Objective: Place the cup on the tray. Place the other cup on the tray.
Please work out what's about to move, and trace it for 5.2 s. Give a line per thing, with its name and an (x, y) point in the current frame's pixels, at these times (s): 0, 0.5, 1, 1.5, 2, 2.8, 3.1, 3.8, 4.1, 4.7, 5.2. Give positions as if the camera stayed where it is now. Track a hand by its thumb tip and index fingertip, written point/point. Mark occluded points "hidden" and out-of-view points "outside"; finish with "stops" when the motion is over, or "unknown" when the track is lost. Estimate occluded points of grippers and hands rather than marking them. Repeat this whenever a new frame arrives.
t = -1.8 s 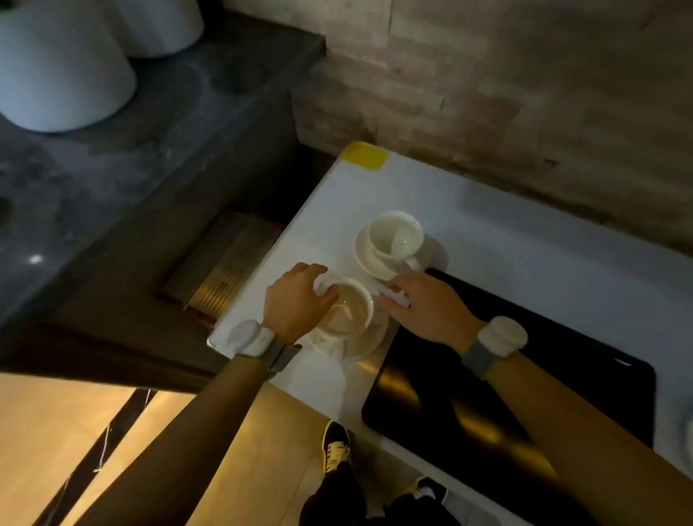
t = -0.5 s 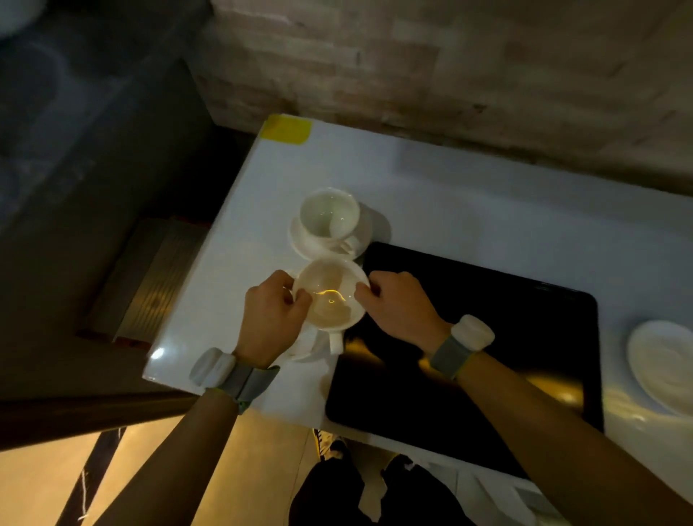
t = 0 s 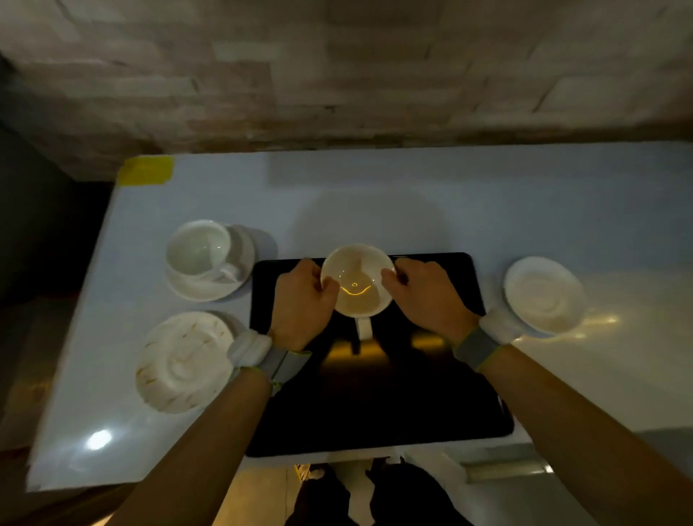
white cup: (357, 281) (441, 266) (459, 261) stops
white cup: (200, 252) (200, 252) (200, 252) (200, 252) (200, 252) (200, 252) (200, 252) (200, 252) (194, 253) (200, 254) (234, 247)
left hand: (328, 275)/(319, 281) (414, 257)/(405, 263) (432, 254)/(427, 261) (432, 257)/(426, 263) (430, 260)/(423, 266) (286, 289)/(304, 306) (187, 299)/(220, 314) (153, 279)/(158, 275) (173, 259)/(164, 256) (177, 266)/(172, 258) (204, 254)/(204, 239)
right hand: (383, 269)/(399, 288) (464, 259)/(485, 276) (480, 254)/(498, 272) (480, 258)/(497, 275) (477, 260)/(493, 277) (442, 226)/(437, 230) (338, 230)/(333, 226) (218, 232)/(225, 224) (205, 237)/(215, 223) (219, 243)/(212, 227) (256, 241)/(252, 221)

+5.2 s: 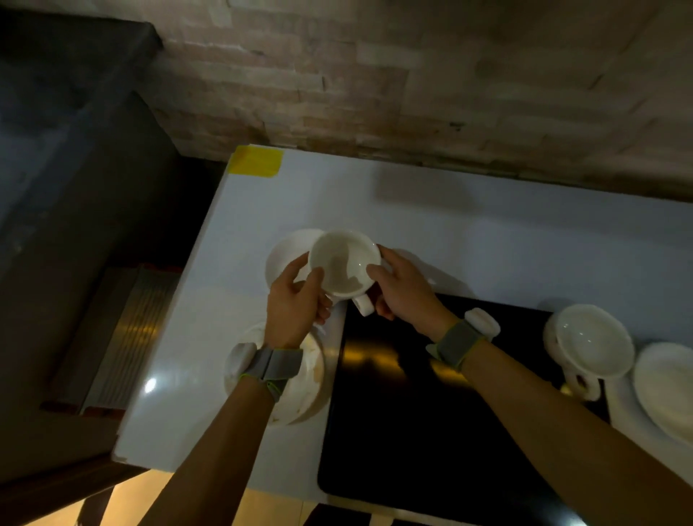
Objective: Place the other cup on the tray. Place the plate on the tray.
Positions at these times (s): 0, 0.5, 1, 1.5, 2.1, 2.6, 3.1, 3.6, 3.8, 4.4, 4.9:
white cup: (344, 265) (447, 292) (511, 317) (509, 321) (509, 324) (517, 325) stops
plain white saucer: (669, 390) (669, 390) (669, 390) (669, 390) (669, 390) (669, 390) (669, 390) (669, 390) (669, 390) (673, 390) outside
left hand: (319, 269)/(318, 252) (424, 289)/(421, 269) (489, 310)/(487, 290) (487, 314)/(485, 296) (493, 317)/(487, 296) (492, 312)/(476, 297) (651, 335)/(641, 341) outside (692, 356)/(659, 324) (649, 362)/(640, 343) outside/(691, 332)
right hand: (371, 265)/(367, 241) (476, 302)/(469, 278) (542, 332)/(542, 301) (541, 334)/(549, 302) (532, 339)/(553, 306) (552, 346)/(567, 313) (686, 370)/(675, 366) outside outside outside outside

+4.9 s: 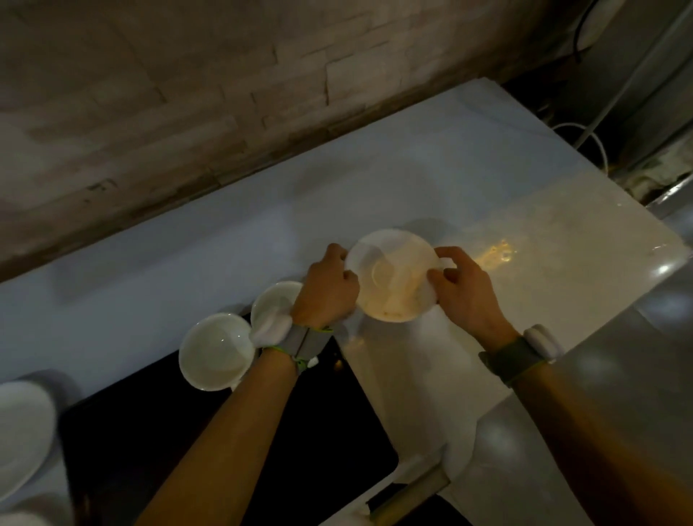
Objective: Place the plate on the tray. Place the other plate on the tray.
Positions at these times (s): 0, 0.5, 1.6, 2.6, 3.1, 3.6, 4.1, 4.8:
plain white saucer: (392, 274) (250, 307) (88, 442) (107, 444) (100, 462) stops
plain white saucer: (15, 436) (15, 436) (15, 436) (15, 436) (15, 436) (15, 436) (16, 435) outside
left hand: (347, 269)/(349, 259) (193, 317)/(197, 299) (30, 471)/(37, 445) (56, 471)/(48, 453) outside/(21, 503) outside outside outside
right hand: (432, 268)/(431, 252) (297, 282)/(288, 261) (131, 406)/(121, 378) (138, 418)/(155, 381) (124, 426)/(142, 383) (12, 412)/(51, 380) outside/(46, 400) (14, 401)/(33, 384)

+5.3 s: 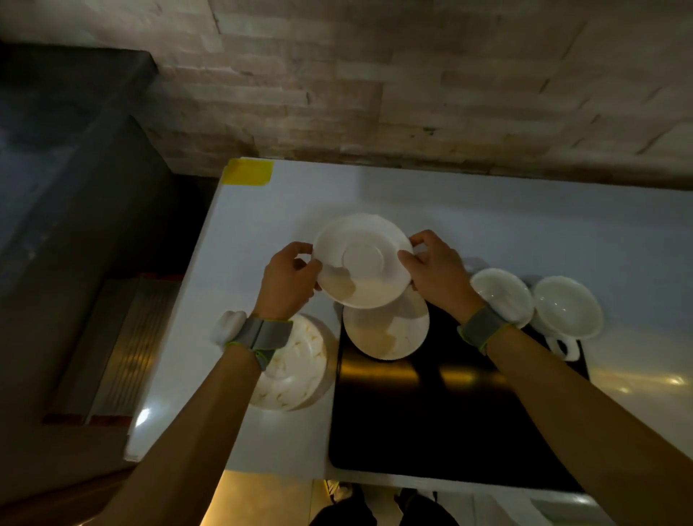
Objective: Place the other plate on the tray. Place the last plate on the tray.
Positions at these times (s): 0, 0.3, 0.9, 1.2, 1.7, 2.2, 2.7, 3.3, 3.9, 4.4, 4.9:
plain white saucer: (363, 260) (384, 286) (386, 315) (387, 318) (387, 316) (386, 317) (381, 321) (381, 321) (381, 321) (381, 321) hidden
gold-veined white saucer: (281, 363) (281, 363) (281, 363) (281, 363) (281, 363) (281, 363) (281, 363) (272, 366) (269, 364) (313, 329) (376, 313)
left hand: (314, 261)/(319, 249) (339, 279)/(338, 271) (344, 308)/(342, 301) (345, 311)/(344, 305) (347, 311)/(343, 305) (349, 308)/(336, 302) (253, 326)/(254, 328) (232, 375)/(225, 374) (229, 374)/(228, 369) (265, 334)/(268, 326) (331, 306)/(332, 299)
right hand: (400, 250)/(407, 246) (422, 278)/(425, 266) (422, 308)/(426, 298) (421, 312)/(425, 301) (420, 312)/(425, 299) (417, 310)/(430, 303) (342, 295)/(355, 286) (292, 334)/(310, 325) (300, 329)/(312, 325) (347, 301)/(354, 295) (412, 295)/(417, 289)

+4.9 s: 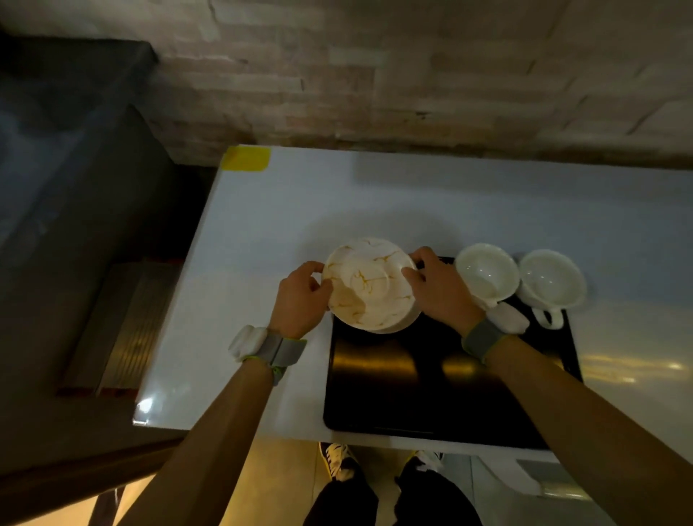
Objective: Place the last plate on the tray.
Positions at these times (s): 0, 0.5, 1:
gold-veined white saucer: (369, 283) (386, 290) (381, 291)
left hand: (327, 278)/(328, 272) (346, 278)/(347, 266) (342, 281)/(339, 260)
right hand: (404, 266)/(409, 262) (422, 278)/(426, 263) (413, 281)/(419, 271)

